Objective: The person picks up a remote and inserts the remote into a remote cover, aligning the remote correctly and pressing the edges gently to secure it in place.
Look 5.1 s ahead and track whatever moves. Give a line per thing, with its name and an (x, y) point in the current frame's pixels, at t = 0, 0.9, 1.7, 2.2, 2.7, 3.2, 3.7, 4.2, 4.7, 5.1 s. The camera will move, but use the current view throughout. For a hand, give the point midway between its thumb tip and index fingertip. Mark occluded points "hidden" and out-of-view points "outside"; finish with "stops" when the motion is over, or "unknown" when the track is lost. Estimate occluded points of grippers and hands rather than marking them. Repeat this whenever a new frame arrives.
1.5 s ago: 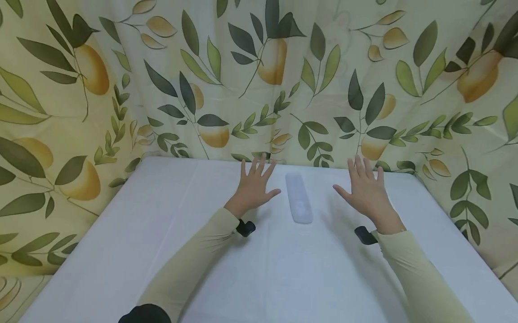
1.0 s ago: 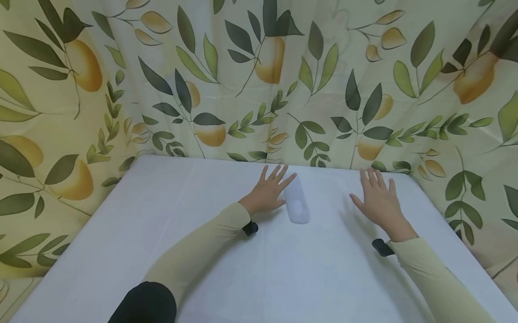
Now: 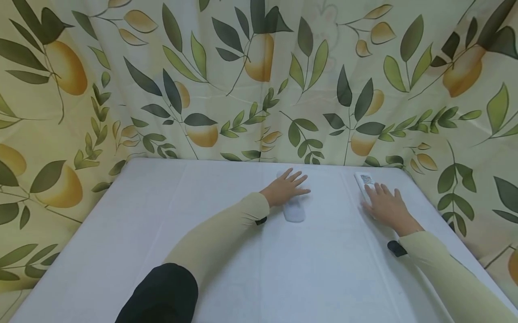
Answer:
white remote control: (368, 189) (370, 191) (369, 191) (360, 181) (337, 188) (315, 202) (303, 207) (297, 207) stops
translucent silicone remote cover: (293, 201) (290, 198) (289, 210) (285, 211) (275, 218) (264, 220) stops
left hand: (308, 191) (300, 193) (300, 208) (294, 208) (283, 216) (273, 220) (273, 208) (278, 211) stops
right hand: (373, 195) (384, 201) (383, 196) (371, 183) (354, 190) (335, 202) (321, 205) (316, 203) (314, 206) (314, 208)

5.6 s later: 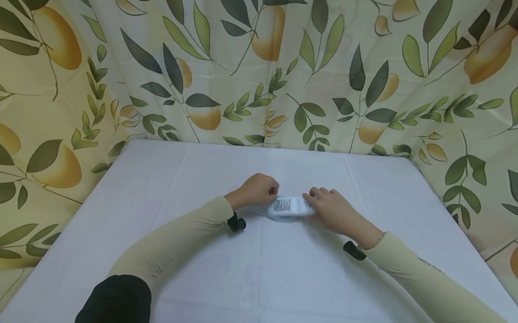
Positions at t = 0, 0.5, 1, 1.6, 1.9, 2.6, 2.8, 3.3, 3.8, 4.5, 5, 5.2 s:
white remote control: (299, 206) (300, 198) (300, 180) (294, 182) (293, 182) (296, 177) (294, 174) (286, 152) (287, 155) (286, 169) (286, 172) (283, 184)
translucent silicone remote cover: (265, 207) (269, 193) (263, 166) (261, 174) (260, 174) (265, 169) (263, 160) (261, 125) (262, 127) (260, 147) (259, 158) (259, 175)
left hand: (284, 197) (280, 189) (280, 178) (281, 171) (278, 167) (279, 168) (277, 174) (277, 156) (277, 158) (281, 175) (278, 182) (270, 174)
right hand: (315, 207) (317, 200) (317, 186) (312, 183) (311, 184) (313, 180) (314, 176) (304, 163) (298, 167) (297, 176) (301, 179) (299, 187)

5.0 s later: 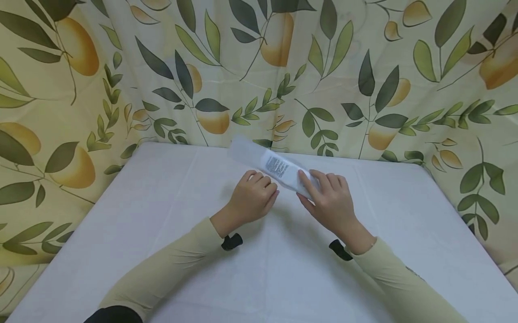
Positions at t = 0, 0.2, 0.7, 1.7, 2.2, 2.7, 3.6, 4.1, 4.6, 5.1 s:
white remote control: (293, 177) (290, 189) (289, 200) (288, 194) (282, 191) (285, 158) (283, 153) (286, 168) (289, 183) (290, 186)
translucent silicone remote cover: (266, 162) (265, 180) (262, 194) (258, 187) (257, 182) (258, 143) (261, 136) (263, 154) (264, 179) (262, 183)
left hand: (285, 187) (277, 178) (282, 184) (281, 176) (280, 172) (269, 163) (281, 163) (267, 162) (276, 174) (282, 182)
right hand: (308, 185) (306, 192) (305, 203) (313, 196) (304, 193) (312, 171) (307, 165) (310, 179) (316, 177) (314, 176)

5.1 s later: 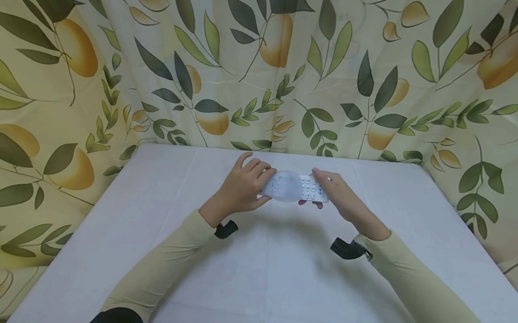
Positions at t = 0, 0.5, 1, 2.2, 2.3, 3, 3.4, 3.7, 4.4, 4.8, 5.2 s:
white remote control: (290, 187) (286, 188) (286, 185) (282, 160) (282, 160) (280, 174) (277, 182) (273, 191) (285, 156) (282, 149) (283, 169)
translucent silicone remote cover: (262, 183) (260, 183) (265, 179) (269, 151) (269, 151) (267, 167) (266, 177) (263, 188) (280, 152) (277, 143) (278, 164)
left hand: (282, 182) (278, 182) (284, 180) (289, 173) (290, 174) (288, 161) (290, 172) (295, 179) (287, 174) (283, 163) (287, 180)
right hand: (314, 177) (313, 193) (313, 188) (314, 174) (313, 174) (313, 180) (309, 187) (307, 193) (314, 170) (310, 170) (308, 184)

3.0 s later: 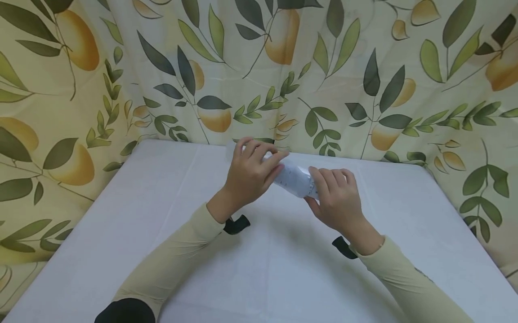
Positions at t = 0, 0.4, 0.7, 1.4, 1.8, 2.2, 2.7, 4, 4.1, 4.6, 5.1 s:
white remote control: (283, 173) (280, 182) (276, 190) (289, 156) (286, 148) (286, 168) (282, 173) (283, 173) (281, 172) (276, 183) (275, 178)
translucent silicone remote cover: (270, 166) (269, 176) (266, 188) (284, 151) (281, 141) (282, 163) (280, 172) (281, 171) (280, 170) (271, 179) (272, 175)
left hand: (292, 161) (294, 171) (298, 179) (291, 173) (287, 162) (290, 179) (293, 192) (307, 193) (306, 193) (302, 179) (303, 184)
right hand: (317, 180) (312, 187) (311, 194) (318, 171) (314, 170) (312, 184) (312, 189) (307, 184) (307, 184) (305, 191) (305, 199)

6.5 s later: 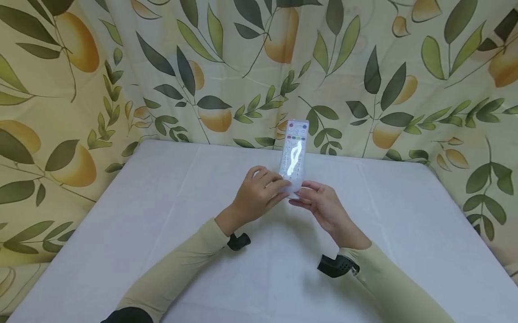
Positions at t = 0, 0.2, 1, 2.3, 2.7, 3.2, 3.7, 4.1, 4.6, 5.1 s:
white remote control: (293, 159) (296, 153) (294, 160) (287, 162) (287, 154) (289, 148) (304, 146) (317, 150) (304, 153) (286, 153)
translucent silicone remote cover: (293, 157) (296, 151) (294, 158) (287, 160) (287, 152) (289, 147) (304, 146) (317, 150) (304, 153) (286, 153)
right hand: (304, 185) (307, 181) (311, 172) (308, 181) (311, 175) (313, 175) (309, 170) (315, 164) (308, 173) (304, 174)

